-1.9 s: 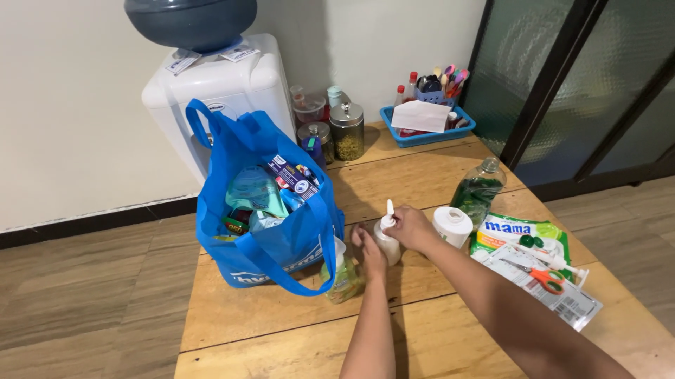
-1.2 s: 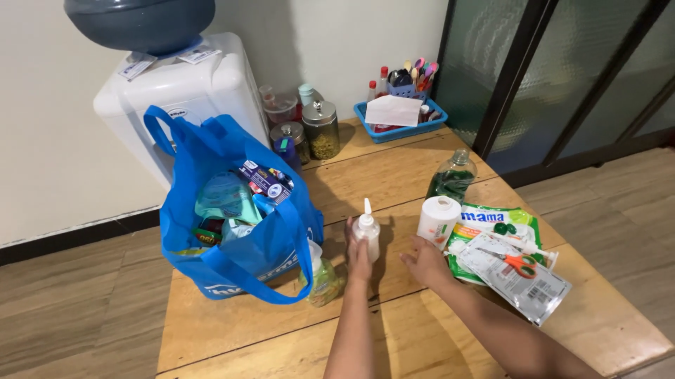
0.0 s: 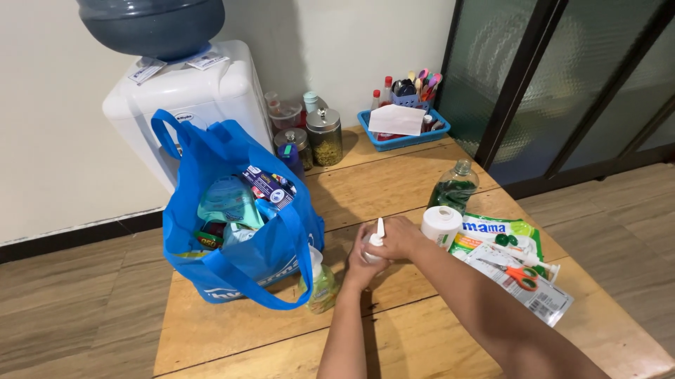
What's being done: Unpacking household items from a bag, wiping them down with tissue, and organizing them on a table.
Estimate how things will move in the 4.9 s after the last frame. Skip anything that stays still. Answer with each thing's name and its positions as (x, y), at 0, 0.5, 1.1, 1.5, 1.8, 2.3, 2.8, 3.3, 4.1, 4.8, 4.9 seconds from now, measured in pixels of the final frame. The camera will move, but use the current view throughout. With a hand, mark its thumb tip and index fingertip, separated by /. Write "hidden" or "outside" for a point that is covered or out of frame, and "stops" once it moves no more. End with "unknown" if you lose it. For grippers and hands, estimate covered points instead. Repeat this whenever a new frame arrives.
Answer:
small white pump bottle: (374, 245) (382, 237) (378, 241) (377, 240) (379, 244) (383, 240) (389, 259) (388, 254) (386, 255) (394, 253) (392, 248)
left hand: (392, 260)/(360, 222) (399, 247)/(364, 226) (403, 251)/(380, 231) (397, 250)/(372, 227) (396, 257)/(378, 229) (399, 254)/(362, 216) (393, 270)/(387, 233) (394, 271)/(392, 234) (400, 269)/(391, 239) (415, 267)/(366, 222) (402, 273)/(358, 225)
right hand: (365, 249)/(371, 240) (368, 228)/(387, 231) (371, 237)/(386, 235) (374, 238)/(390, 225) (379, 232)/(371, 209) (380, 219)/(393, 192) (386, 262)/(357, 213) (401, 245)/(383, 210) (394, 211)/(371, 230) (414, 219)/(386, 214) (426, 226)/(402, 209)

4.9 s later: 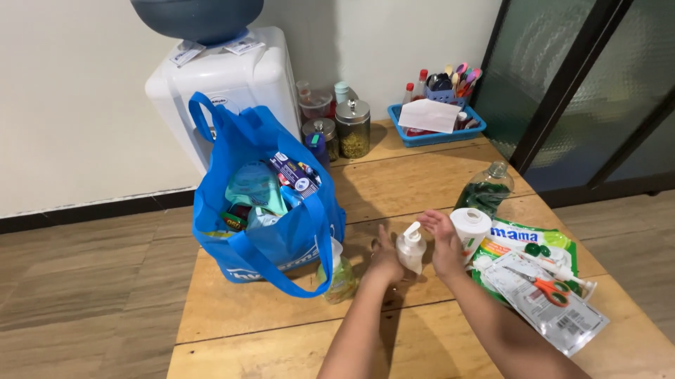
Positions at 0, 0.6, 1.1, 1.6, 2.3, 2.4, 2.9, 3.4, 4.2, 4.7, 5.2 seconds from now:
small white pump bottle: (410, 251) (412, 233) (386, 239) stops
translucent green soap bottle: (340, 280) (340, 280) (355, 264) (367, 261) (346, 271) stops
translucent pump head with tube: (335, 248) (335, 248) (343, 234) (375, 227) (344, 231) stops
blue shopping bag: (268, 200) (268, 200) (268, 200) (268, 202) (265, 200) (272, 205) (259, 208) (263, 205) (258, 217) (263, 221) (263, 221)
mint green Kodomo refill pouch: (254, 185) (254, 185) (254, 185) (254, 185) (254, 185) (254, 185) (254, 185) (256, 183) (302, 206) (327, 259) (369, 263)
left hand: (419, 277)/(378, 225) (344, 233)/(336, 210) (350, 247)/(330, 209) (303, 252)/(283, 247) (272, 226)/(248, 211) (269, 224)/(232, 217) (283, 239)/(223, 220) (286, 235)/(227, 214) (278, 230)/(270, 212) (336, 228)/(339, 194) (338, 212)/(367, 210)
right hand: (449, 231)/(425, 212) (398, 242)/(436, 219) (345, 281)/(357, 251) (367, 267)/(379, 236) (303, 214)/(300, 207) (306, 218)/(320, 194) (291, 207)/(305, 177) (275, 184)/(280, 184) (309, 115)/(333, 124) (322, 194)/(352, 192) (400, 216)/(400, 202)

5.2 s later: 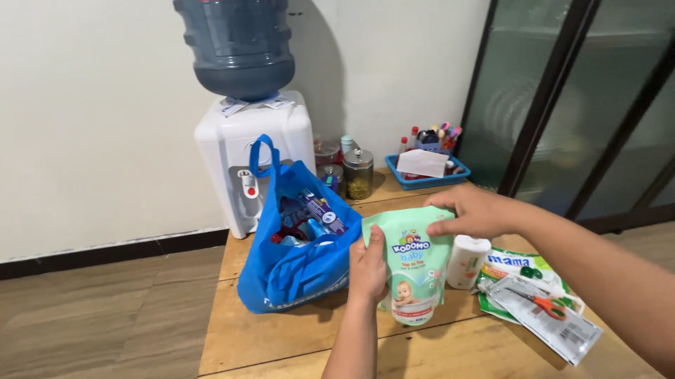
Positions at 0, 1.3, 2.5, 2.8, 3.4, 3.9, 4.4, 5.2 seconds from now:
mint green Kodomo refill pouch: (411, 263) (465, 260) (483, 264) (489, 252) (488, 254) (478, 246) (478, 236) (497, 249)
orange-handled scissors: (543, 304) (543, 304) (543, 304) (543, 304) (543, 304) (543, 304) (530, 300) (563, 215)
left hand: (374, 228)/(396, 227) (455, 228)/(447, 234) (461, 220)/(465, 214) (467, 225)/(457, 210) (468, 236)/(470, 233) (457, 233)/(451, 230) (445, 224)/(450, 224) (468, 232)/(462, 230)
right hand: (427, 230)/(425, 220) (476, 245)/(476, 222) (490, 207)/(491, 208) (501, 204)/(501, 206) (486, 191)/(496, 201) (517, 247)/(524, 256) (536, 305)/(530, 289) (542, 219)/(547, 219)

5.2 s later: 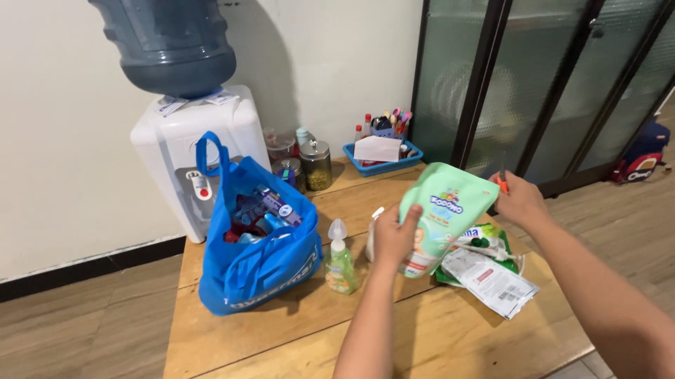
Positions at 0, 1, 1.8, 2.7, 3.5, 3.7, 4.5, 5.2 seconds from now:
translucent green soap bottle: (341, 272) (341, 272) (347, 256) (392, 215) (379, 214) (378, 213) (373, 252) (378, 268)
translucent pump head with tube: (337, 235) (337, 235) (345, 228) (409, 168) (387, 164) (383, 163) (376, 202) (383, 202)
mint green Kodomo refill pouch: (441, 217) (430, 265) stops
orange-handled scissors: (502, 181) (436, 225) (474, 265) hidden (473, 270) stops
left hand: (420, 206)/(416, 206) (423, 245)/(408, 229) (365, 263)/(333, 241) (415, 230)/(377, 194) (400, 225)/(362, 191) (398, 224)/(360, 190) (381, 263)/(366, 224) (386, 249)/(375, 226)
right hand: (488, 189)/(494, 188) (438, 230)/(431, 228) (473, 272)/(488, 278) (388, 183)/(395, 187) (383, 190)/(389, 165) (391, 179)/(395, 161) (376, 217)/(375, 201) (386, 215)/(384, 199)

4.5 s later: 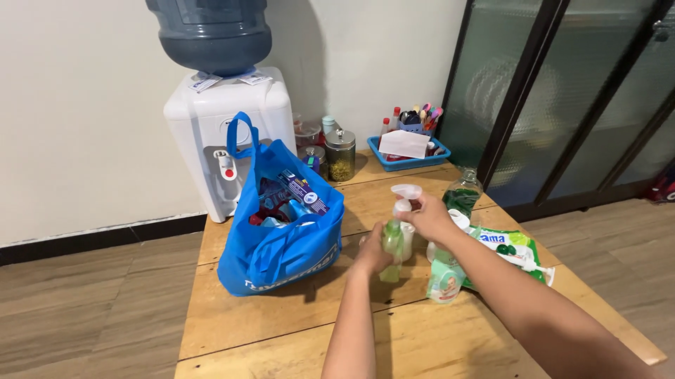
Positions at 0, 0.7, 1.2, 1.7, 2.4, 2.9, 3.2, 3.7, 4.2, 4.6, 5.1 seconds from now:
translucent green soap bottle: (391, 251) (395, 267) (395, 268) (396, 269) (397, 269) (391, 279) stops
translucent pump head with tube: (404, 200) (410, 200) (413, 193) (425, 182) (499, 170) (544, 266) (524, 271) (488, 228) stops
left hand: (398, 262)/(385, 222) (405, 249)/(395, 224) (404, 240)/(402, 234) (403, 241)/(401, 237) (404, 250)/(397, 245) (433, 240)/(420, 218) (432, 233)/(422, 216) (426, 229)/(416, 212) (388, 223)/(376, 207) (374, 210)/(368, 193) (369, 183)/(365, 175)
right hand: (397, 215)/(398, 199) (408, 214)/(407, 198) (408, 207)/(409, 189) (420, 194)/(420, 179) (502, 167)/(504, 160) (535, 258)/(547, 261) (518, 273)/(520, 277) (465, 263)/(466, 258) (483, 234)/(488, 227) (459, 177)/(458, 169) (439, 180)/(436, 164)

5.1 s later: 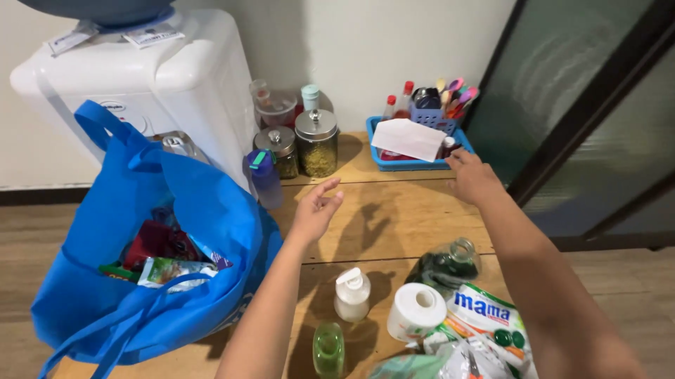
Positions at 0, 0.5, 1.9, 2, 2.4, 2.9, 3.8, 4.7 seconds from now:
white tissue sheet: (408, 139) (408, 139) (316, 161) (312, 153) (358, 163) (345, 190) (324, 303) (322, 328)
white tissue sheet: hidden hidden (303, 129) (298, 130) (199, 155) (167, 230) stops
left hand: (341, 196)/(338, 181) (353, 181)/(351, 169) (316, 155)/(307, 127) (304, 157)/(300, 129) (175, 172)/(155, 150) (301, 175)/(290, 174) (304, 280)/(327, 257) (313, 361)/(308, 307)
right hand: (449, 186)/(448, 161) (439, 158)/(439, 144) (336, 166)/(318, 114) (326, 168)/(309, 143) (388, 128)/(387, 126) (344, 139)/(348, 156) (340, 332)/(305, 288) (336, 324)/(312, 306)

